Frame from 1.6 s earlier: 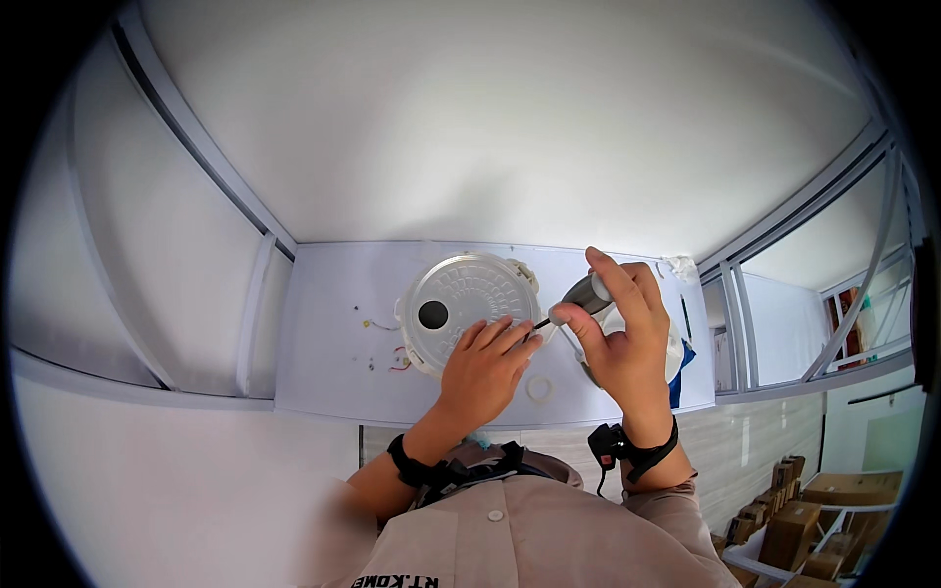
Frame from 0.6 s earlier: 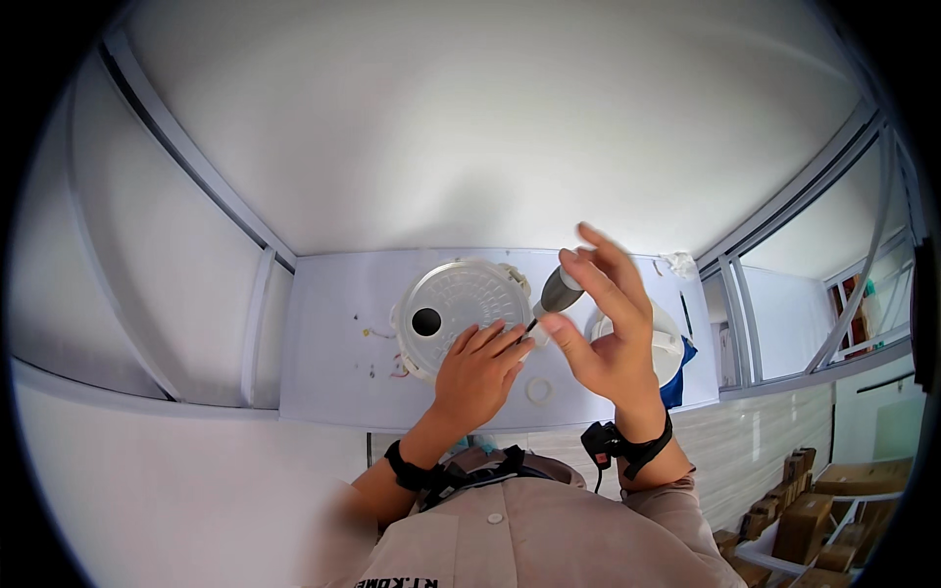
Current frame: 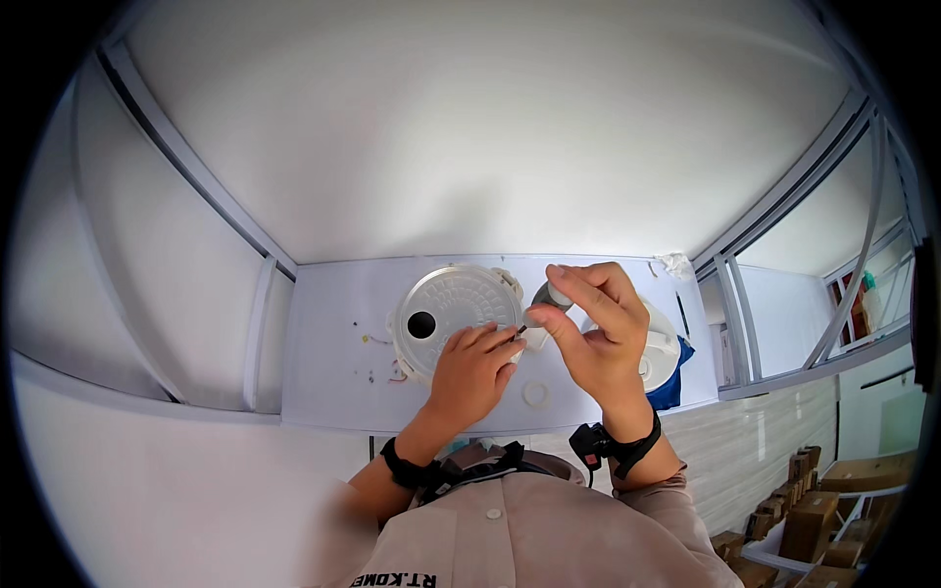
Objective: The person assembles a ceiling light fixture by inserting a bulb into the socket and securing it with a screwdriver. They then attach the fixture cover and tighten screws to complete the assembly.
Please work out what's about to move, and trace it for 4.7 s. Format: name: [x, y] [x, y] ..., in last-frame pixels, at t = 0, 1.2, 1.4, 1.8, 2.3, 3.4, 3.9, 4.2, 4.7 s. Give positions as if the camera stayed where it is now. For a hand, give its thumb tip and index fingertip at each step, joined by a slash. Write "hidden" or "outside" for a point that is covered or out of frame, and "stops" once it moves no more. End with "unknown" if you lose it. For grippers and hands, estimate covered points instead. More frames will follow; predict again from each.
gray-handled screwdriver: [548, 301] [558, 290] [552, 290] [548, 295] [556, 291] [561, 282] [614, 289] [580, 301] [509, 343]
left hand: [509, 367]/[521, 345] [516, 341]/[512, 331] [514, 340]/[510, 330] [514, 340]/[511, 331] [515, 338]/[511, 333] [522, 334]/[512, 330] [466, 325]/[460, 320] [394, 358]/[389, 355] [422, 400]/[421, 395]
right hand: [548, 310]/[547, 272] [558, 293]/[561, 249] [542, 297]/[554, 250] [549, 301]/[556, 248] [551, 297]/[568, 244] [556, 294]/[588, 229] [623, 299]/[673, 247] [584, 314]/[627, 254] [509, 364]/[533, 277]

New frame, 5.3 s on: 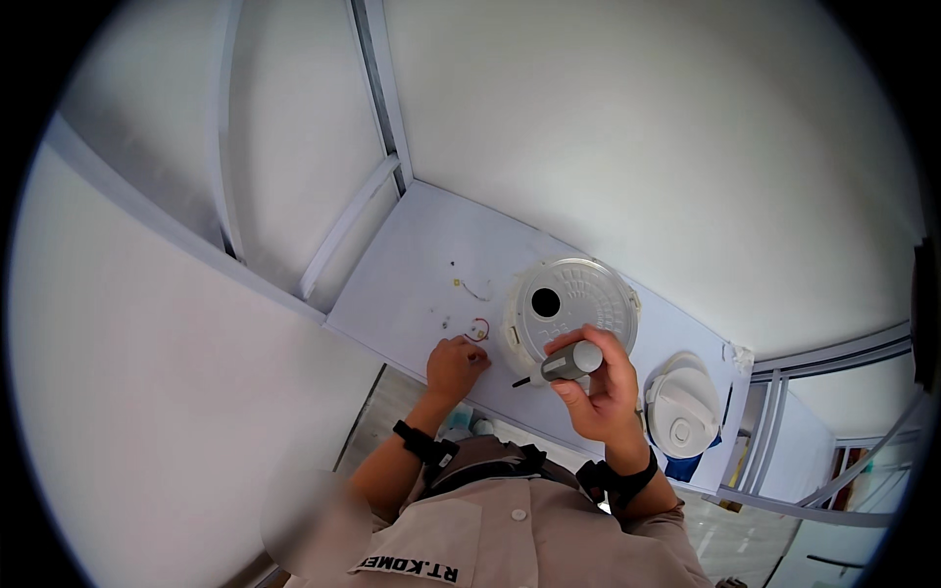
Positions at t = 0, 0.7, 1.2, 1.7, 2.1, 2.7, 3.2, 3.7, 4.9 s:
gray-handled screwdriver: [566, 363] [594, 363] [679, 378] [673, 377] [676, 379] [681, 383] [709, 374] [715, 331] [706, 356]
left hand: [485, 363]/[483, 359] [475, 356]/[474, 342] [483, 364]/[477, 356] [478, 354]/[477, 351] [484, 348]/[483, 345] [561, 344]/[562, 345] [563, 346]/[566, 338] [611, 370]/[618, 323] [563, 384]/[611, 359]
right hand: [548, 389]/[579, 323] [580, 384]/[615, 325] [682, 395]/[730, 341] [669, 394]/[717, 340] [671, 396]/[720, 343] [675, 392]/[713, 342] [703, 385]/[749, 344] [699, 337]/[752, 324] [696, 362]/[745, 339]

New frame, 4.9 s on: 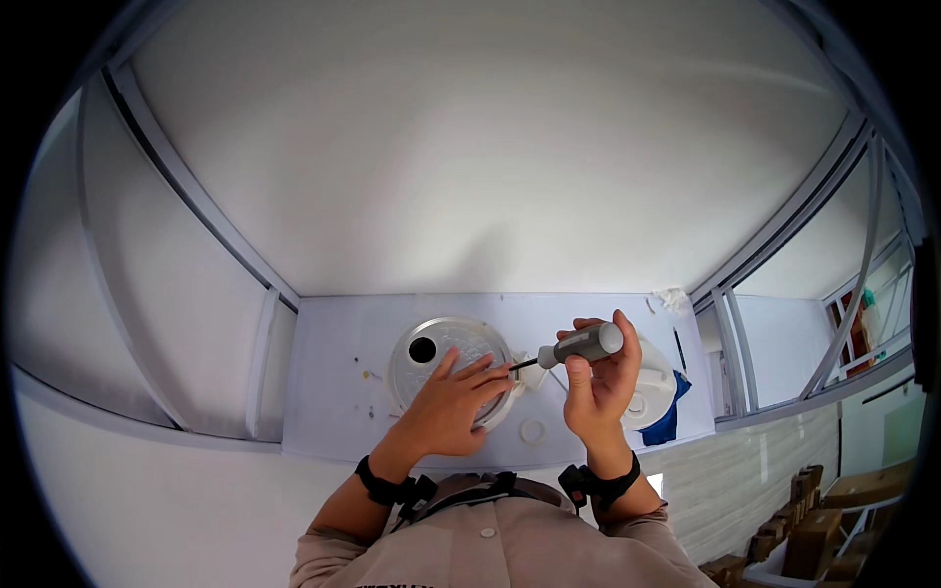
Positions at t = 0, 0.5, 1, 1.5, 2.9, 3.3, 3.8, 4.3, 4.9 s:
gray-handled screwdriver: [575, 348] [556, 387] [556, 388] [545, 390] [524, 370] [523, 360] [524, 355] [526, 376] [524, 374]
left hand: [476, 425]/[508, 384] [474, 430]/[497, 407] [499, 416]/[496, 413] [494, 421]/[492, 416] [517, 393]/[511, 361] [522, 388]/[509, 351] [521, 386]/[506, 365] [522, 412]/[522, 383] [520, 398]/[507, 361]
right hand: [566, 360]/[612, 310] [539, 406]/[583, 350] [537, 402]/[583, 349] [511, 407]/[562, 361] [526, 388]/[522, 353] [527, 373]/[524, 330] [524, 367]/[526, 322] [528, 392]/[522, 367] [519, 392]/[514, 348]

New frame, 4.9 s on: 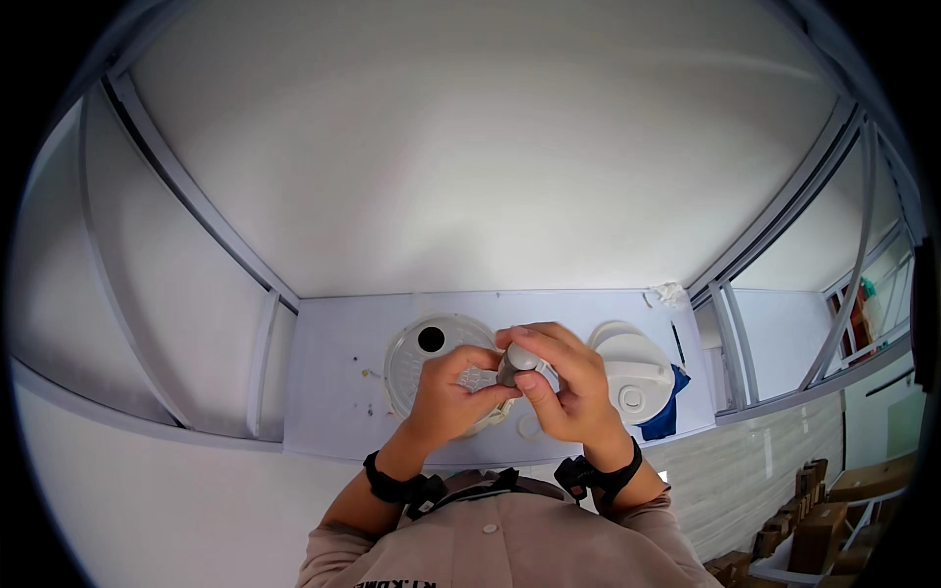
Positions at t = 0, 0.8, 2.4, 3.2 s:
gray-handled screwdriver: [516, 365] [522, 363] [559, 358] [549, 356]
left hand: [514, 390]/[501, 353] [507, 383]/[503, 362] [488, 391]/[485, 383] [467, 398]/[468, 390]
right hand: [510, 380]/[504, 337] [511, 382]/[514, 336] [557, 374]/[585, 324] [548, 369]/[573, 324]

